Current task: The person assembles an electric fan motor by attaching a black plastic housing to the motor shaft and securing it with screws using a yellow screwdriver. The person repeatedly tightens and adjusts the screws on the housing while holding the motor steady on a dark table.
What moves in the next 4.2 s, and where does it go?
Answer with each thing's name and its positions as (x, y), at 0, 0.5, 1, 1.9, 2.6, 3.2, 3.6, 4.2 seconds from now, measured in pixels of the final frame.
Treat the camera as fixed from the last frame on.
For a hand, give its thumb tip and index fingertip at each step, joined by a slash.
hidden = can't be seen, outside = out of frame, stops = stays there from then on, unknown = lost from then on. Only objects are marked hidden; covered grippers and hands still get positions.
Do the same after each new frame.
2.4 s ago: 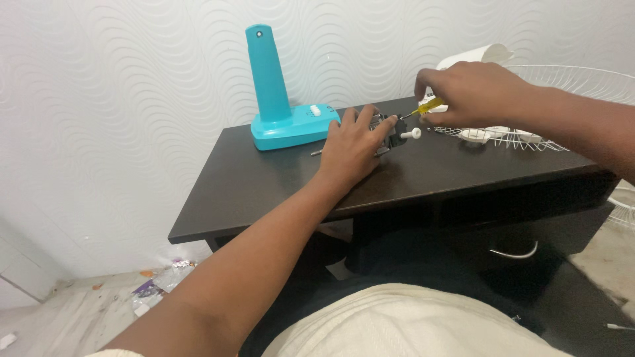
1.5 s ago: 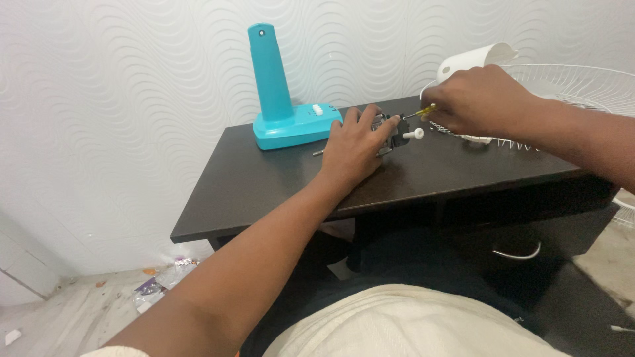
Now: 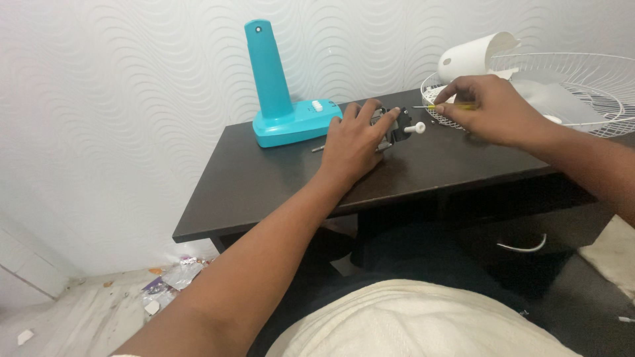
yellow screwdriver: (442, 106) (435, 109) (434, 107) (426, 110) (421, 108) (426, 112) (434, 112) (432, 105)
right hand: (439, 110)/(440, 105) (434, 112)/(436, 105) (436, 113)/(435, 104) (423, 102)/(432, 129) (425, 114)/(429, 101) (425, 106)/(434, 124) (429, 121)/(429, 108) (431, 112)/(433, 101)

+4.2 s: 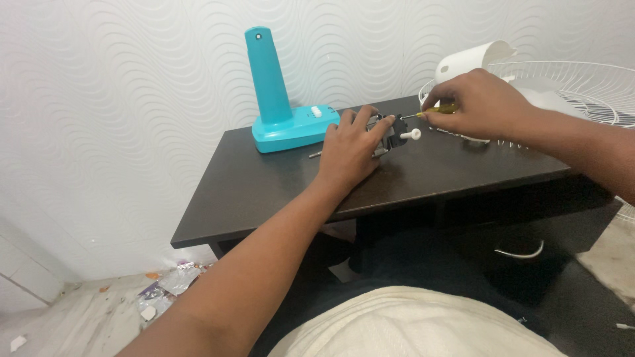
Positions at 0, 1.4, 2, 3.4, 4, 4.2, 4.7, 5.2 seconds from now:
grey fan motor with black housing: (381, 134) (347, 106) (345, 111) (342, 122) (342, 125) (344, 128) (354, 126) (351, 133)
yellow screwdriver: (430, 112) (414, 139) (408, 140) (413, 141) (411, 141) (412, 142) (413, 144) (418, 145)
left hand: (374, 157)/(392, 117) (372, 119)/(323, 73) (370, 119)/(322, 82) (354, 118)/(320, 100) (318, 117)/(327, 103) (321, 116)/(334, 110) (340, 127)/(341, 111) (332, 122)/(320, 113)
right hand: (429, 119)/(431, 108) (415, 143)/(419, 131) (412, 147)/(416, 134) (411, 147)/(414, 134) (408, 145)/(414, 129) (400, 148)/(402, 131) (400, 154)/(406, 136) (431, 109)/(436, 103)

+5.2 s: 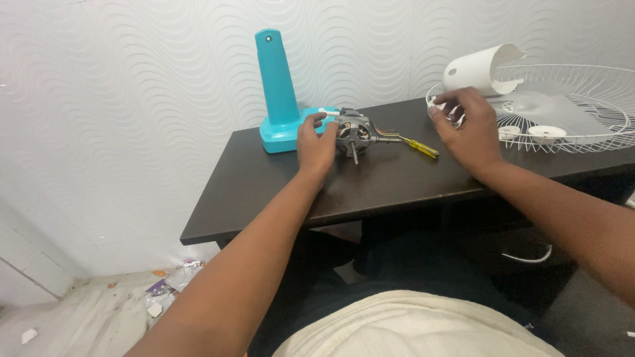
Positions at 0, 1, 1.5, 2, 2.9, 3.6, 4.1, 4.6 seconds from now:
left hand: (334, 123)/(322, 114) (346, 127)/(331, 109) (351, 132)/(332, 110) (315, 123)/(305, 115) (312, 121)/(310, 125) (338, 160)/(330, 119) (335, 145)/(332, 127) (329, 132)/(326, 124)
right hand: (433, 110)/(438, 105) (410, 149)/(407, 140) (410, 150)/(407, 142) (410, 146)/(410, 138) (394, 144)/(391, 128) (390, 141)/(391, 134) (395, 125)/(399, 121) (380, 147)/(389, 103)

